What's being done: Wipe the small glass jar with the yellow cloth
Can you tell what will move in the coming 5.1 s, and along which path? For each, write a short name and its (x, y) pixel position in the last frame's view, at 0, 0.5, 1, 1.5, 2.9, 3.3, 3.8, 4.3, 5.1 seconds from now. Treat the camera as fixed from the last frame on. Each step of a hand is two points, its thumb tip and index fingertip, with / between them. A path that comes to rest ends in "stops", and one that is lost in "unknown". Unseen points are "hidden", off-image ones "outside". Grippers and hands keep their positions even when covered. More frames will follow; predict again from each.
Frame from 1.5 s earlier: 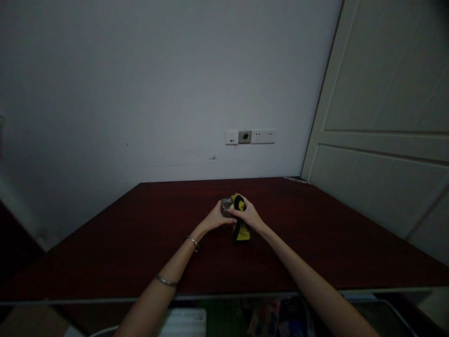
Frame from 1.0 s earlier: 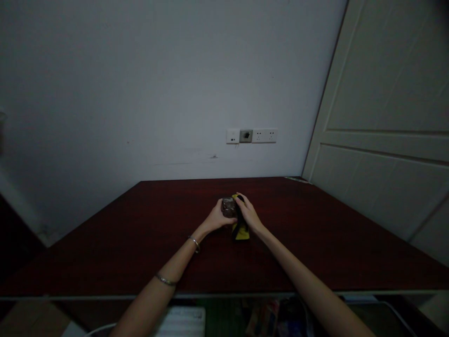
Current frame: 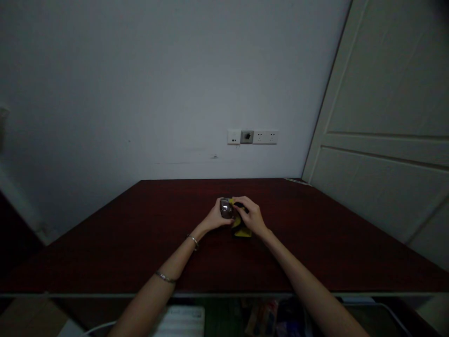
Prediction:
yellow and black cloth: (240, 220) (240, 219) (240, 219) (239, 217) (236, 214) (224, 208) (229, 209) (230, 210) (235, 211)
left hand: (234, 222)/(228, 201) (235, 221)/(228, 200) (236, 221)/(229, 200) (234, 221)/(227, 199) (232, 220)/(227, 201) (230, 213)/(223, 198) (230, 214)/(223, 196) (231, 213)/(225, 198) (232, 217)/(228, 199)
right hand: (237, 206)/(232, 202) (238, 204)/(233, 200) (237, 203)/(233, 199) (235, 201)/(231, 197) (227, 203)/(218, 201) (227, 210)/(217, 204) (226, 199)/(220, 194) (225, 199)/(219, 194) (229, 203)/(224, 199)

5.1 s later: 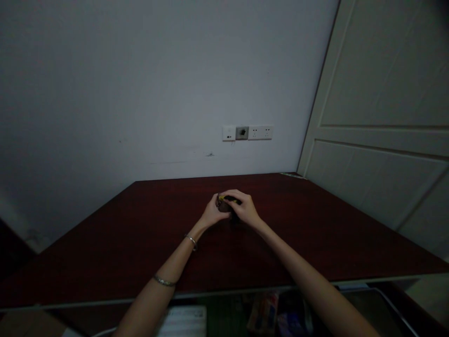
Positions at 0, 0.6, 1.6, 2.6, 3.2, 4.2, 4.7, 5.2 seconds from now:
yellow and black cloth: (233, 208) (236, 211) (238, 211) (239, 216) stops
left hand: (231, 214)/(225, 196) (235, 218)/(230, 201) (231, 208)/(229, 209) (234, 219)/(228, 201) (237, 218)/(228, 197) stops
right hand: (227, 200)/(222, 196) (232, 205)/(228, 202) (230, 215)/(230, 189) (228, 208)/(231, 192) (234, 196)/(231, 191) stops

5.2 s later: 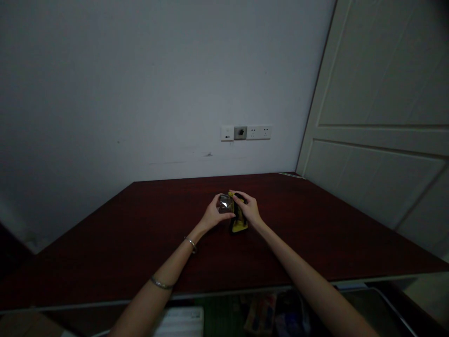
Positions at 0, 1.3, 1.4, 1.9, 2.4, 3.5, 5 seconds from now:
right hand: (234, 196)/(231, 192) (233, 201)/(225, 198) (231, 199)/(224, 196) (229, 201)/(219, 198) (234, 210)/(222, 206) (235, 208)/(225, 204) (230, 210)/(221, 206)

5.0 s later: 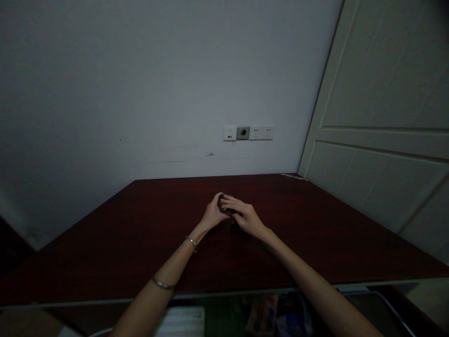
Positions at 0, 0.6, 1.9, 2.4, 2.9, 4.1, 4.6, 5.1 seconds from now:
yellow and black cloth: (234, 213) (240, 216) (239, 218) (238, 221) (238, 222) (240, 216) stops
right hand: (231, 211)/(223, 207) (239, 195)/(235, 189) (229, 208)/(235, 192) (228, 208)/(231, 195) (235, 199)/(231, 193) (234, 197)/(228, 192) (231, 196)/(225, 195) (225, 200)/(218, 196)

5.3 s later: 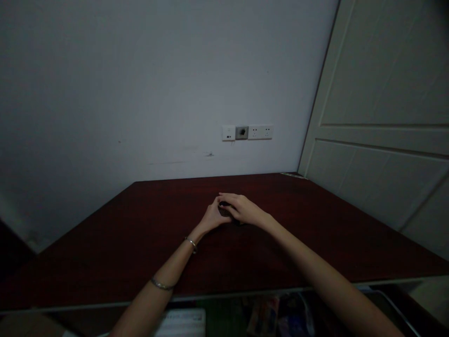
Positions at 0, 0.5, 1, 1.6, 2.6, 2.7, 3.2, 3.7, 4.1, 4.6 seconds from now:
yellow and black cloth: (236, 217) (234, 211) (231, 212) (236, 214) (245, 216) (244, 213) (241, 215) stops
left hand: (232, 218)/(227, 198) (235, 216)/(229, 197) (233, 215)/(228, 199) (235, 212)/(230, 201) (238, 217)/(231, 201) (238, 218)/(231, 201) (236, 215)/(228, 198) (236, 212)/(229, 202) (231, 205)/(232, 205) (219, 196)/(231, 208)
right hand: (224, 206)/(215, 200) (231, 208)/(219, 204) (231, 211)/(220, 207) (233, 206)/(225, 200) (233, 206)/(222, 205) (233, 203)/(221, 202) (228, 203)/(218, 201) (235, 192)/(229, 187) (230, 215)/(231, 187) (229, 208)/(233, 186)

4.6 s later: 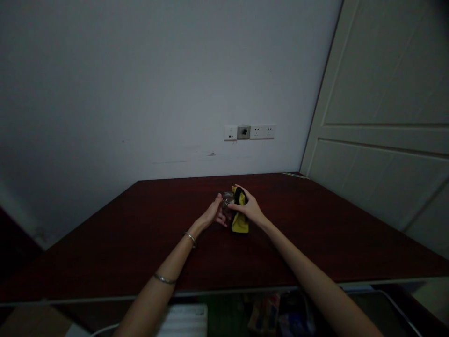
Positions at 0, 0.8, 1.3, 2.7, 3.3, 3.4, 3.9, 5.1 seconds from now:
small glass jar: (228, 201) (224, 203) (223, 204) (222, 202) (223, 201) (225, 202) (226, 204) (224, 191)
yellow and black cloth: (240, 213) (238, 213) (239, 213) (237, 212) (238, 213) (242, 211) (244, 217) (241, 201)
left hand: (220, 195)/(232, 207) (234, 216)/(225, 199) (234, 214)/(226, 200) (234, 210)/(227, 198) (234, 209)/(227, 197) (236, 211)/(228, 199) (235, 212)/(228, 202) (224, 193)/(229, 191)
right hand: (230, 206)/(235, 185) (230, 200)/(229, 186) (230, 201)/(222, 196) (233, 207)/(221, 202) (234, 202)/(225, 197) (236, 199)/(226, 194) (233, 204)/(220, 200) (245, 184)/(242, 179)

